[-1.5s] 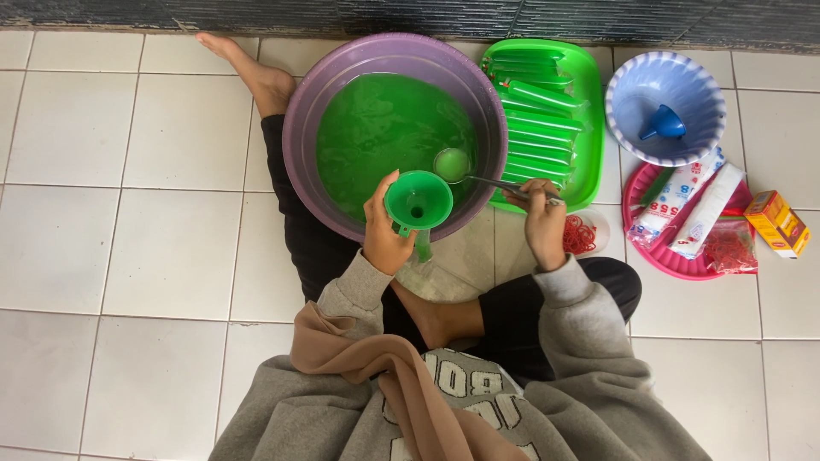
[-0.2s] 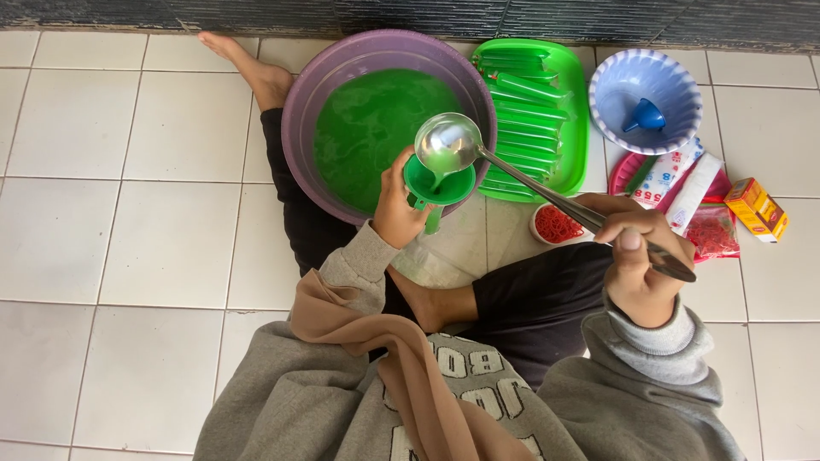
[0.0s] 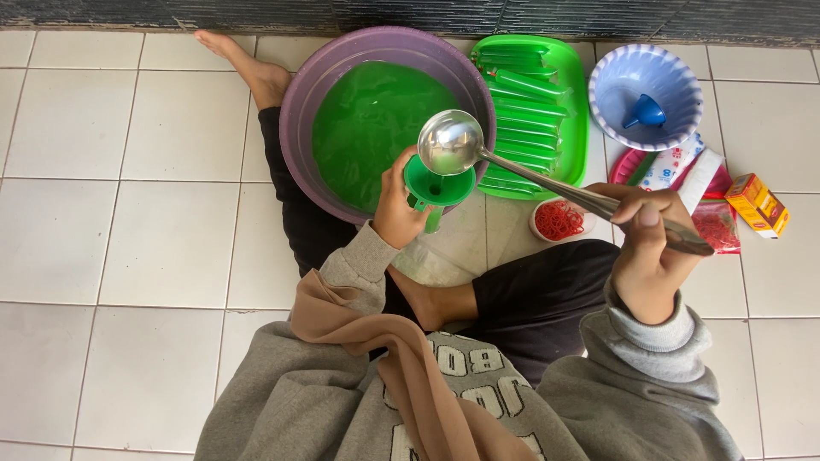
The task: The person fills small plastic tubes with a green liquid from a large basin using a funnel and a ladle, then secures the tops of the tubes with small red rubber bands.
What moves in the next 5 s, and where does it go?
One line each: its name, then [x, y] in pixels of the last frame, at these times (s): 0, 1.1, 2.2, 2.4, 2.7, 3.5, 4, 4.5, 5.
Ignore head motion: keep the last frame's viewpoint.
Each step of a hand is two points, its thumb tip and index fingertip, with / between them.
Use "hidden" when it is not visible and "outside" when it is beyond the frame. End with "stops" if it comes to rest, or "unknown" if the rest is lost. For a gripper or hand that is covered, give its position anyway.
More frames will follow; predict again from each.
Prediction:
metal ladle: [532, 177] [498, 227] [462, 278] stops
green plastic funnel: [439, 184] [429, 195] [458, 242] [460, 242] [477, 235] [484, 265] [486, 249] stops
plastic tube of green liquid: [433, 220] [427, 233] hidden hidden hidden [459, 237] [469, 221] [465, 225] [459, 208]
left hand: [440, 205]/[417, 151] [433, 208]/[403, 161] [457, 241]/[454, 211] [455, 243]/[454, 226] [460, 247]/[458, 219] [470, 236]/[456, 211] [487, 204]/[485, 179] [482, 216]/[477, 200] [478, 188]/[469, 199]
right hand: [653, 208]/[624, 219] [585, 308]/[554, 294] [473, 302]/[474, 290] [495, 274]/[509, 257] [496, 252]/[502, 247] [482, 253]/[482, 253] [477, 208]/[478, 206] [473, 205]/[479, 201] [434, 225]/[472, 182]

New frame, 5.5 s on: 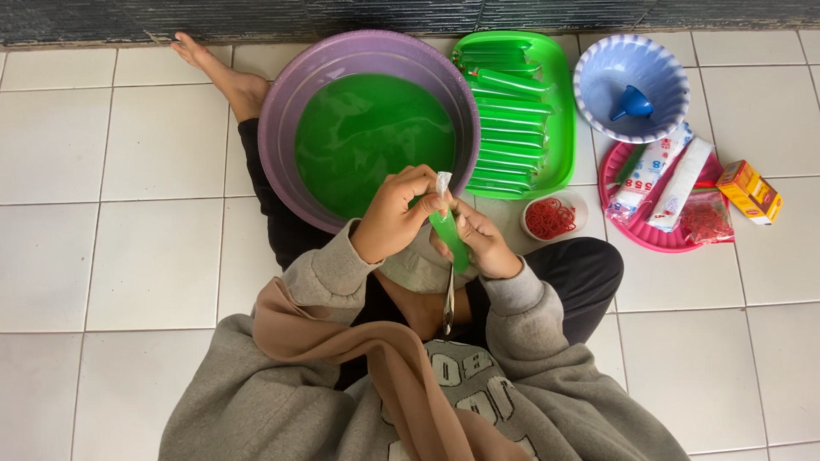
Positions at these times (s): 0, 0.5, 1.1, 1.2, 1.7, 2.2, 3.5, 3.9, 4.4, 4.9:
plastic tube of green liquid: [448, 234] [443, 238] [439, 241] [438, 246] [482, 284] [486, 273] [479, 271] [479, 274] [475, 271] [444, 276]
left hand: [449, 196]/[443, 215] [438, 194]/[431, 218] [430, 188]/[428, 217] [432, 186]/[427, 217] [497, 234]/[488, 257] [510, 243]/[501, 255] [488, 224]/[484, 238] [489, 226]/[486, 240] [480, 225]/[481, 238] [443, 230]/[451, 238]
right hand: [458, 215]/[430, 206] [451, 209]/[430, 227] [453, 231]/[426, 221] [428, 248]/[430, 230] [504, 257]/[446, 270] [526, 223]/[531, 222] [529, 225]/[531, 218] [529, 224]/[532, 209] [489, 227]/[494, 217] [503, 188]/[493, 188]

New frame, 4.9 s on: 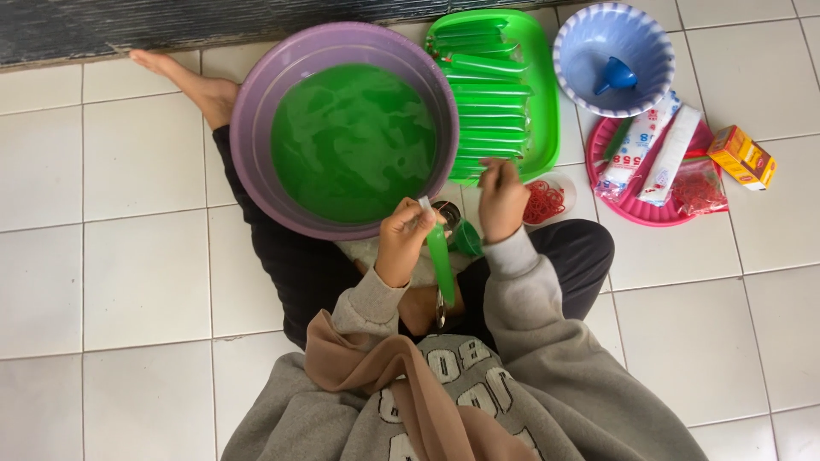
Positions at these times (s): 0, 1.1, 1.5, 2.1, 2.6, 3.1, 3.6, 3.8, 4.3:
plastic tube of green liquid: [439, 259] [421, 176] [413, 253] [439, 266] [452, 271] [480, 299] [396, 239] [413, 207] [417, 198]
small red rubber band: hidden [417, 205] [434, 224] [429, 227] [445, 233] hidden hidden hidden hidden
left hand: [435, 213]/[443, 221] [410, 187]/[422, 206] [412, 203]/[423, 223] [417, 203]/[429, 227] [425, 224]/[435, 248] [469, 273]/[462, 289] [421, 204]/[425, 209] [408, 203]/[418, 208] [413, 198]/[413, 211]
right hand: [494, 165]/[483, 166] [444, 287]/[443, 288] [493, 236]/[502, 240] [495, 273]/[490, 282] [482, 211]/[486, 224] [484, 250]/[480, 255] [430, 258]/[443, 224] [417, 249]/[435, 218] [419, 233]/[422, 196]

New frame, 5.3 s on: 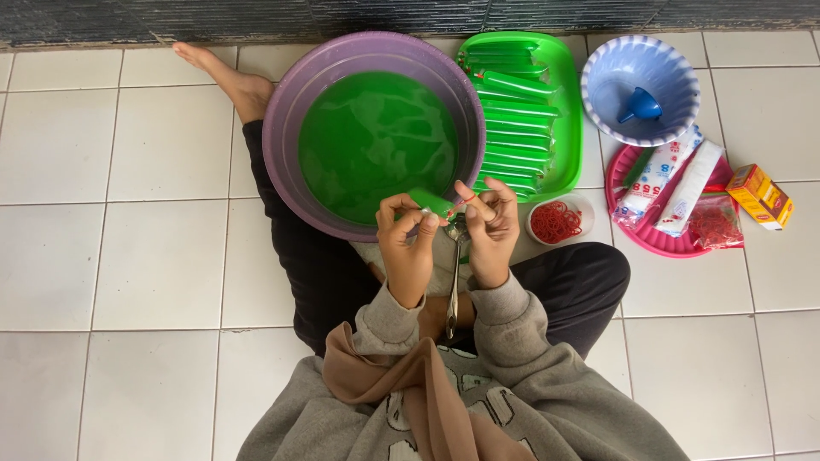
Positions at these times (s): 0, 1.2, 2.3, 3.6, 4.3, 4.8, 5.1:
plastic tube of green liquid: [432, 204] [464, 231] [449, 272] [471, 288] [443, 276] [451, 274] [421, 227]
small red rubber band: [461, 207] [456, 214] hidden hidden [440, 245] [448, 250] [452, 232]
left hand: [435, 212]/[443, 225] [456, 208]/[454, 207] [459, 236]/[461, 229] [450, 261]/[444, 260] [428, 235]/[432, 245] [429, 238]/[438, 249] [427, 238]/[431, 239]
right hand: [468, 204]/[488, 178] [454, 223]/[462, 211] [500, 233]/[460, 191] [440, 260]/[454, 256] [451, 262]/[467, 255] [480, 242]/[476, 224] [468, 233]/[446, 186]

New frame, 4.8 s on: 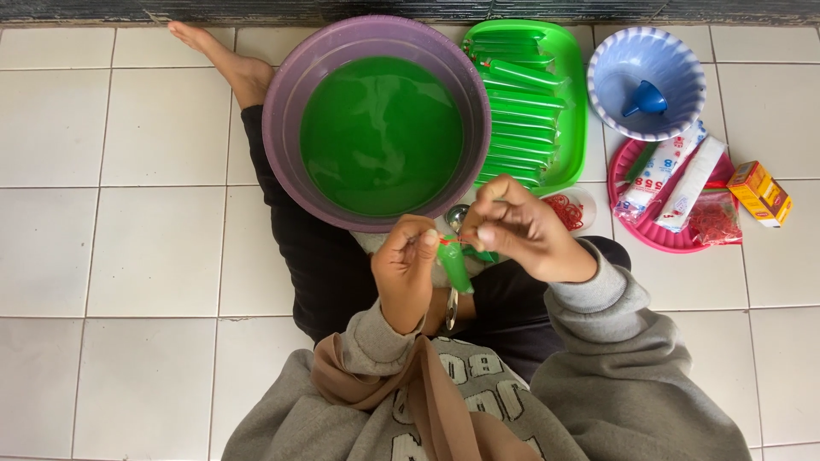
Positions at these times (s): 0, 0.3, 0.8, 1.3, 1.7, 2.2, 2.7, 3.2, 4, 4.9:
plastic tube of green liquid: [452, 265] [422, 218] [411, 200] [418, 209] [423, 237] [419, 230] [440, 225] [429, 271] [419, 262] [438, 253]
small red rubber band: [450, 241] [454, 223] [431, 213] [428, 212] [426, 211] [424, 209] [439, 222] [442, 227] [448, 235] hidden
left hand: [430, 228]/[439, 240] [428, 229]/[432, 230] [419, 207]/[423, 200] [416, 213]/[413, 205] [412, 212]/[407, 205] [407, 201]/[417, 199] [441, 225]/[439, 216] [440, 245]/[441, 247] [436, 244]/[448, 230] [439, 245]/[413, 206]
right hand: [482, 234]/[479, 215] [471, 224]/[447, 176] [431, 221]/[447, 166] [430, 219]/[431, 201] [432, 219]/[433, 200] [434, 218]/[429, 185] [449, 226]/[449, 214] [458, 244]/[445, 207] [462, 226]/[448, 186] [459, 228]/[417, 207]

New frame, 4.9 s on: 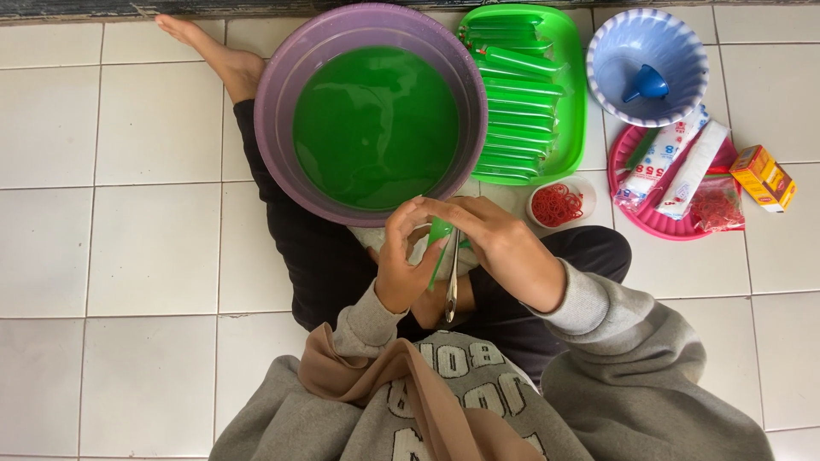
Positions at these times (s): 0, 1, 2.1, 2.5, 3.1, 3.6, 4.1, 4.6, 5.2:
plastic tube of green liquid: [438, 246] [431, 240] [542, 118] [560, 15] [534, 22] [540, 19] [540, 19] [540, 19] hidden
left hand: [440, 238]/[413, 198] [433, 241]/[401, 202] [493, 158]/[492, 126] [498, 75]/[489, 46] [492, 63]/[489, 59] [504, 92]/[504, 63] [445, 128]/[456, 109] [442, 164]/[457, 153] [404, 201]/[401, 197]
right hand: [459, 220]/[416, 200] [445, 225]/[436, 219] [567, 161]/[565, 153] [573, 66]/[569, 54] [523, 46]/[529, 36] [557, 65]/[571, 48] [462, 266]/[436, 294] [344, 338]/[305, 374] [426, 211]/[429, 191]

